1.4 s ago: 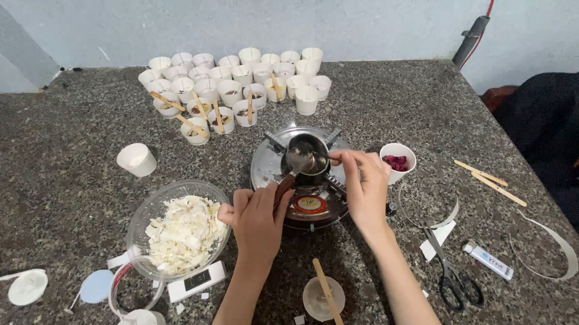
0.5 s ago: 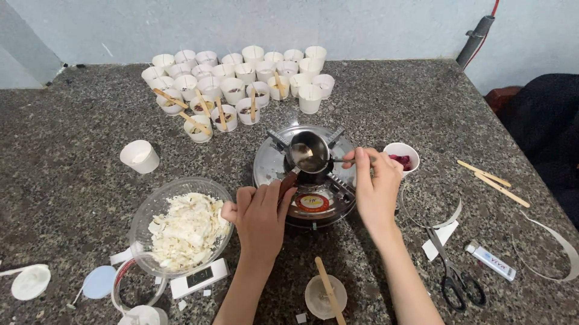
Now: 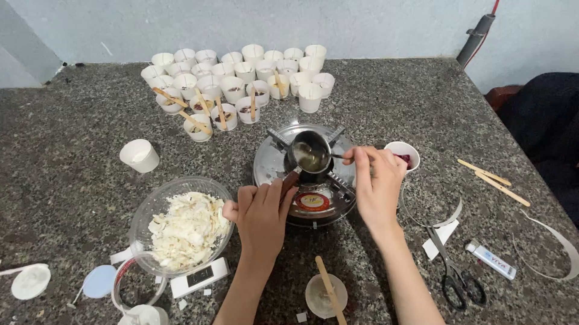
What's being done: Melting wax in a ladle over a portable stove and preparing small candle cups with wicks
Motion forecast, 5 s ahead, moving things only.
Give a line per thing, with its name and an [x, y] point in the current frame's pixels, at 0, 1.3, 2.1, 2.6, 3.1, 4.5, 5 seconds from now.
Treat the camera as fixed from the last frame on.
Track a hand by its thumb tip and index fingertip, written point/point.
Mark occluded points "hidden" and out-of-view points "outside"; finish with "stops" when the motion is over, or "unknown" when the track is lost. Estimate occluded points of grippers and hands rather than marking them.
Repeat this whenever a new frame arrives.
metal spoon: [321, 153] [327, 168] [327, 168] [327, 168] [327, 168] [327, 168] [322, 160]
small dark bottle: hidden [390, 207] [398, 198] [407, 200] [323, 131] [388, 209] [388, 209]
right hand: [358, 150]/[344, 160] [380, 218]/[394, 214] [392, 214]/[402, 208] [403, 222]/[419, 210] [313, 138]/[323, 122] [368, 221]/[403, 182] [345, 156]/[334, 156]

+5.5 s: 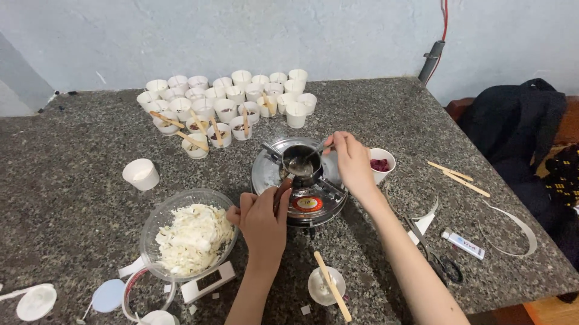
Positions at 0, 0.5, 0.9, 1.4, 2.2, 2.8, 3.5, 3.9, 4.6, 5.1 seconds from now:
small metal ladle with wooden handle: [300, 164] [300, 164] [300, 164] [337, 184] [387, 238] [375, 254] [382, 266] [372, 252] [356, 253] [353, 252]
metal spoon: [311, 155] [314, 160] [321, 163] [431, 260] [431, 260] [431, 260] [422, 242] [382, 244] [342, 258] [336, 259]
paper candle cup with wick: [326, 285] [326, 285] [326, 285] [326, 285] [326, 285] [328, 271] stops
wooden wick-holder stick: [333, 286] [333, 286] [333, 286] [333, 286] [333, 286] [337, 271] [349, 284] stops
left hand: [289, 191]/[279, 197] [287, 191]/[277, 196] [286, 192]/[277, 198] [312, 217]/[305, 215] outside/[320, 300] [340, 289]/[315, 259] [429, 253]/[425, 229] [389, 245]/[384, 239] [330, 256]/[332, 251] [317, 260]/[323, 256]
right hand: [337, 134]/[324, 145] [336, 139]/[323, 152] [344, 154]/[339, 146] [345, 255]/[324, 248] [392, 285]/[381, 309] [383, 298]/[384, 322] [393, 295]/[398, 322] [391, 294]/[404, 322] [379, 306]/[374, 292] [378, 310]/[374, 291]

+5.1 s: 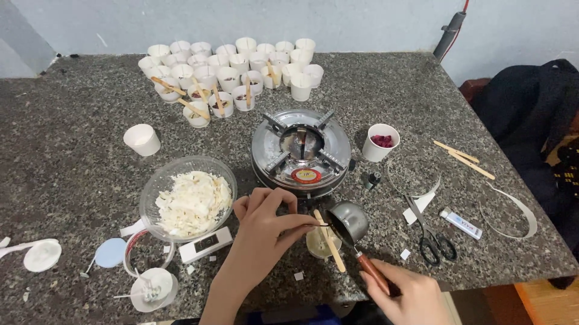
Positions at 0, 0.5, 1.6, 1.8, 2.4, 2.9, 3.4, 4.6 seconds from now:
small metal ladle with wooden handle: [347, 224] [345, 226] [348, 224] [353, 221] [361, 210] [362, 196] stops
metal spoon: [326, 225] [323, 226] [326, 225] [337, 225] [363, 223] [363, 208] stops
left hand: [309, 227]/[314, 224] [308, 228]/[312, 223] [312, 227]/[315, 223] [324, 231]/[324, 226] [344, 232]/[349, 239] [364, 243]/[353, 214] [288, 240]/[292, 227] [302, 240]/[301, 230]
right hand: [366, 279]/[365, 262] [366, 280]/[367, 266] [368, 278]/[367, 263] [373, 268]/[368, 259] [381, 244]/[363, 255] [389, 232]/[374, 232] [370, 259]/[382, 243] [388, 164]/[386, 158]

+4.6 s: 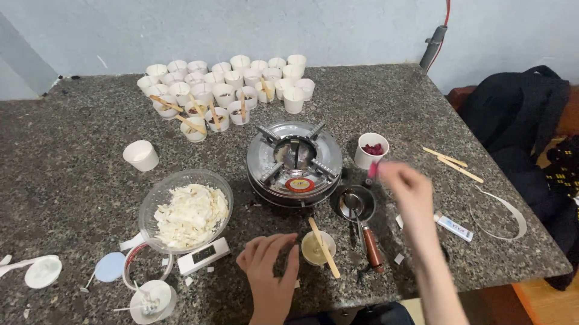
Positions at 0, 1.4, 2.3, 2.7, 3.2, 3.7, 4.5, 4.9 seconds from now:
dried red petal: [374, 170] [303, 255] [309, 258] [306, 253] stops
black-handled scissors: hidden [438, 252] [318, 296] stops
left hand: [296, 246]/[296, 236] [298, 256]/[301, 249] [307, 258]/[305, 265] [306, 253]/[306, 259] [308, 254]/[309, 258] stops
right hand: [375, 169]/[374, 164] [439, 264]/[450, 265] [300, 300]/[329, 316] [305, 297]/[334, 314] [304, 300]/[335, 315] [305, 301]/[335, 314] [305, 301]/[334, 316] [306, 300]/[338, 313]

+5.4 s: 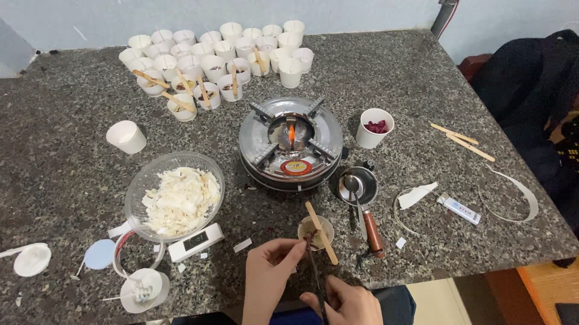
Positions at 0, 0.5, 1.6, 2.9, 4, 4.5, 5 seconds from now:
paper candle cup with wick: [316, 232] [316, 232] [316, 232] [315, 234] [251, 211] [126, 115] [139, 103]
wooden wick-holder stick: [322, 233] [322, 233] [322, 233] [319, 235] [255, 211] [127, 110] [139, 97]
black-handled scissors: [318, 283] [318, 283] [329, 276] [433, 241] [430, 231] stops
left hand: [303, 243]/[307, 246] [303, 242]/[308, 248] [308, 239]/[303, 239] [333, 255]/[302, 224] [262, 236]/[246, 200] [139, 128]/[119, 114] [154, 109]/[130, 108]
right hand: [303, 292]/[337, 303] [302, 292]/[339, 303] [313, 285]/[332, 309] [425, 247]/[444, 259] [432, 245]/[451, 236] [418, 258]/[430, 259] [413, 259]/[424, 257]

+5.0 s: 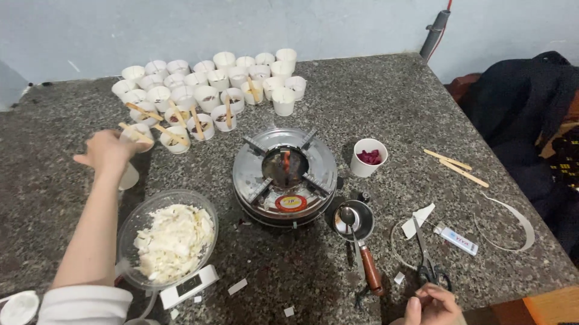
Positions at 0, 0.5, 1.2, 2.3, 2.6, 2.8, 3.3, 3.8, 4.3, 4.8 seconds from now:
white paper cup mold: [128, 176] [128, 176] [103, 170] [361, 285] [424, 313] [479, 249] [498, 232] [488, 223] stops
cream wax candle: hidden hidden hidden hidden hidden outside [284, 301] [287, 282] [289, 284] [292, 286]
left hand: [151, 143]/[127, 142] [158, 141]/[138, 141] [118, 177]/[93, 156] unknown
right hand: [418, 294]/[428, 291] [419, 295]/[428, 291] [422, 291]/[436, 288] [414, 311]/[416, 302] [455, 309]/[450, 317] [468, 260]/[483, 253] [492, 246]/[494, 237] [495, 251]/[484, 245] [446, 246]/[453, 249] [460, 247]/[471, 233]

